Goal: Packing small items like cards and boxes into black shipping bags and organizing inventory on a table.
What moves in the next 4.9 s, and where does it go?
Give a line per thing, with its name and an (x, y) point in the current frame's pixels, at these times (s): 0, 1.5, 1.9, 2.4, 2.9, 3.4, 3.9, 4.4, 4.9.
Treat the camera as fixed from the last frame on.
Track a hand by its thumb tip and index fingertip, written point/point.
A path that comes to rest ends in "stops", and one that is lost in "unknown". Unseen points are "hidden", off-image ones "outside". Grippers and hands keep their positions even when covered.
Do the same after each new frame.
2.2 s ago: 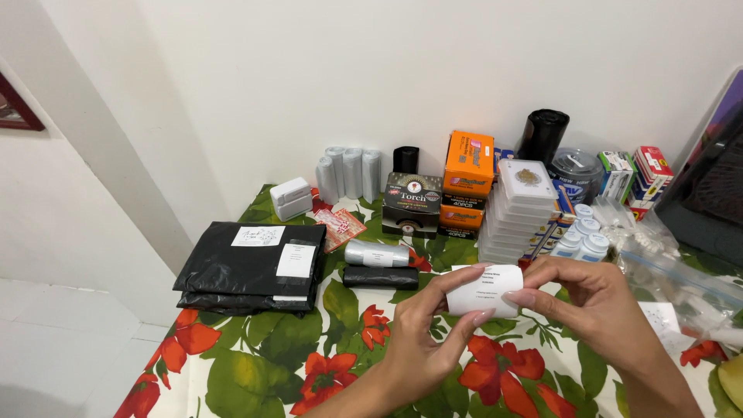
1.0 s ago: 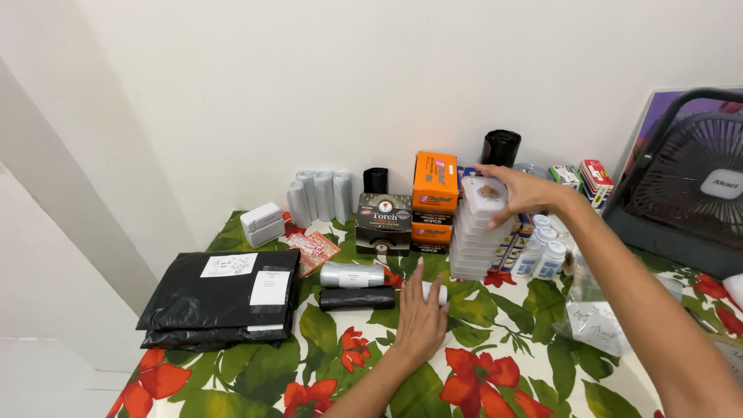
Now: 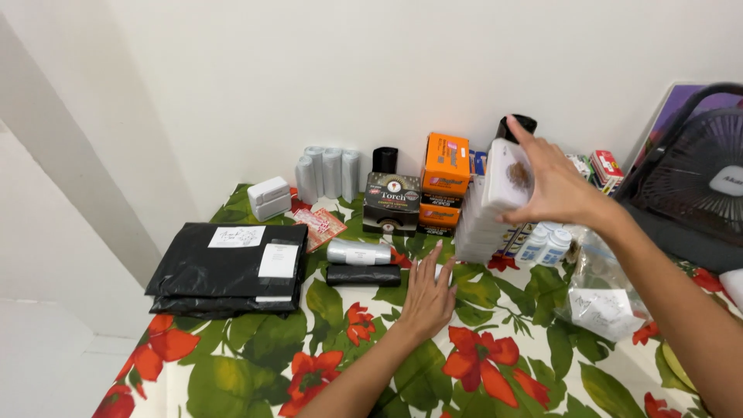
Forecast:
clear case of light green playing cards: (514, 176) (444, 327) (423, 345) (414, 349) (430, 348) (446, 346) (463, 344) (467, 339) (502, 324)
clear case of dark green playing cards: (497, 181) (411, 361) (411, 361) (409, 361) (452, 353) (446, 373) (422, 354) (452, 343) (499, 343)
left hand: (452, 287)/(454, 260) (369, 331)/(378, 311) (371, 332)/(380, 314) (371, 331)/(381, 312) (382, 334)/(394, 312) (450, 395)/(442, 333) (431, 381)/(420, 317) (443, 405)/(429, 338) (423, 389)/(435, 344)
right hand: (495, 230)/(506, 122) (436, 379)/(433, 282) (421, 399)/(410, 301) (414, 404)/(398, 306) (497, 342)/(417, 322) (477, 356)/(423, 342) (483, 341)/(426, 328) (468, 392)/(448, 288) (489, 278)/(484, 217)

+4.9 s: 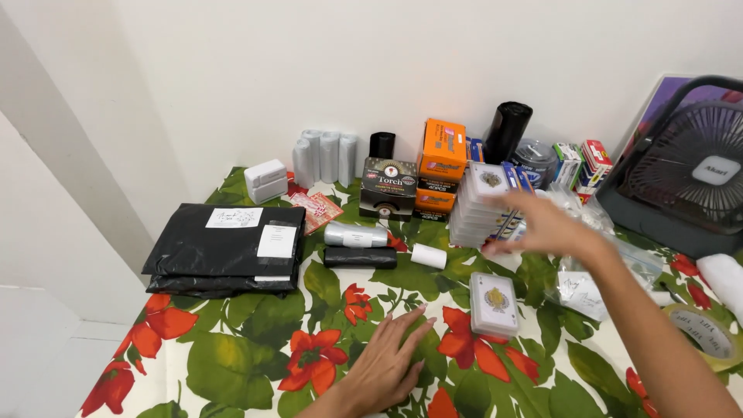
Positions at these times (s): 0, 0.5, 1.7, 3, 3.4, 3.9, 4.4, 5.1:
clear case of playing cards: (489, 182) (484, 185) hidden (491, 348) (501, 287) stops
clear case of mint green playing cards: (485, 199) (479, 199) (520, 215) (468, 355) (489, 298) (500, 308) stops
left hand: (420, 361)/(433, 319) (416, 357)/(428, 318) (414, 354)/(433, 332) (473, 378)/(468, 313) (445, 339)/(439, 291) (438, 335)/(445, 297) (427, 330)/(443, 303) (428, 332)/(443, 301)
right hand: (485, 257)/(481, 199) (483, 222)/(477, 151) (566, 216)/(498, 188) (481, 359)/(437, 293) (494, 326)/(475, 238) (485, 308)/(467, 230) (478, 231)/(471, 159) (478, 235)/(468, 165)

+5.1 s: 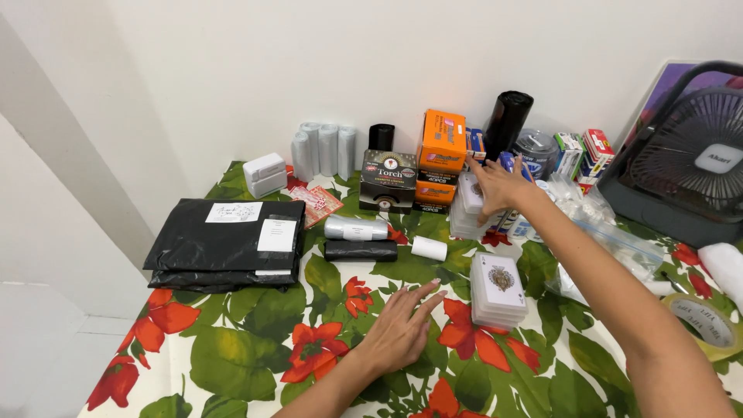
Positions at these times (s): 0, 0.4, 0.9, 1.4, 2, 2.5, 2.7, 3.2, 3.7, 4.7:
clear case of blue playing cards: (475, 192) (476, 192) (485, 196) (489, 299) (505, 285) (544, 283) (546, 281) (514, 268) (507, 277) (507, 277)
clear case of red playing cards: (471, 204) (471, 204) (473, 204) (457, 294) (427, 261) (405, 275) (416, 311) (399, 320) (395, 333) (395, 335)
clear case of blue patterned playing cards: hidden hidden hidden (479, 200) (479, 200) (479, 200) (479, 200) (479, 200) (472, 203) (538, 238)
left hand: (427, 323)/(442, 292) (426, 323)/(443, 299) (428, 313)/(438, 288) (459, 327)/(456, 261) (453, 290)/(403, 232) (442, 292)/(394, 255) (431, 290)/(411, 272) (415, 332)/(417, 327) (414, 363)/(421, 356) (405, 353)/(412, 345)
right hand: (477, 227)/(467, 157) (477, 223)/(464, 166) (488, 234)/(471, 176) (499, 288)/(441, 265) (562, 270)/(463, 256) (587, 250)/(497, 266) (587, 241)/(499, 264) (500, 308)/(490, 235) (472, 228)/(466, 185) (583, 249)/(495, 206)

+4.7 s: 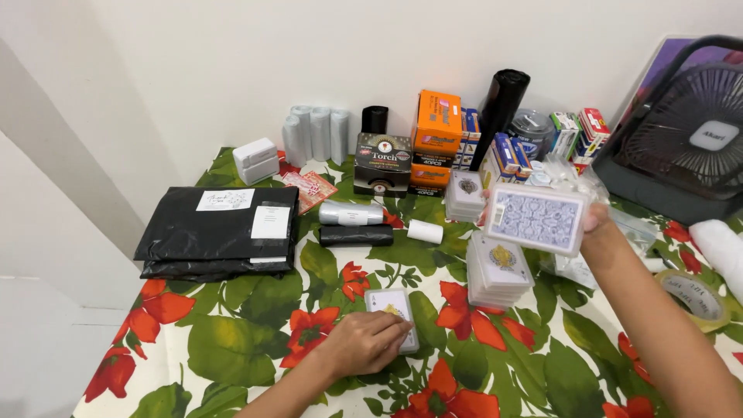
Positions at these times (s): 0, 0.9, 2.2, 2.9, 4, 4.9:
clear case of blue patterned playing cards: (535, 218) (510, 262) (510, 262) hidden hidden hidden
clear case of playing cards: (467, 188) (462, 193) (507, 227) (522, 252) (522, 252) hidden
clear case of playing cards: hidden hidden (463, 195) (462, 198) (520, 221) (535, 244)
right hand: (580, 228)/(491, 187) (463, 211)/(467, 179) (518, 262)/(490, 199) (466, 221)/(462, 184) (538, 255)/(503, 198) (468, 227)/(460, 199)

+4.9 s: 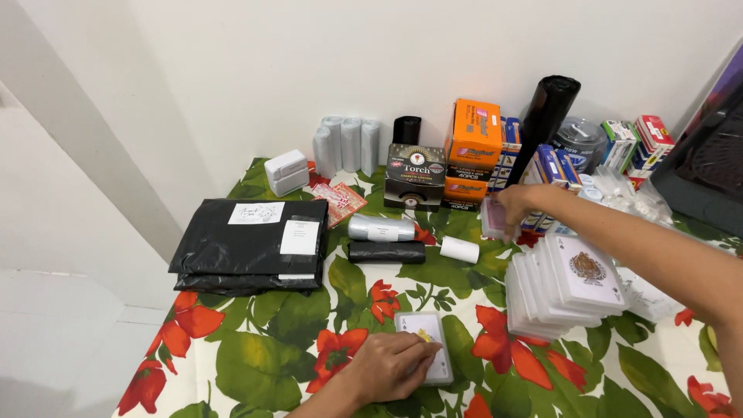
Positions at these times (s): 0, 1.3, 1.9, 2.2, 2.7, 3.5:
clear case of red playing cards: (423, 345) (423, 345) (423, 345) (423, 345) (425, 368) (429, 365)
clear case of pink playing cards: (497, 217) (474, 284) (421, 355) (421, 358) (421, 353) (428, 352)
stack of small blue and yellow boxes: (550, 180) (550, 180) (523, 208) (545, 197) (550, 196) (524, 200)
left hand: (430, 356)/(436, 351) (469, 303)/(464, 271) (394, 361)/(418, 352) (401, 408)/(425, 345) (429, 404)/(430, 316) (456, 301)/(451, 260)
right hand: (505, 244)/(496, 213) (491, 336)/(464, 232) (493, 219)/(486, 206) (513, 214)/(511, 194) (544, 206)/(540, 185) (570, 313)/(533, 221)

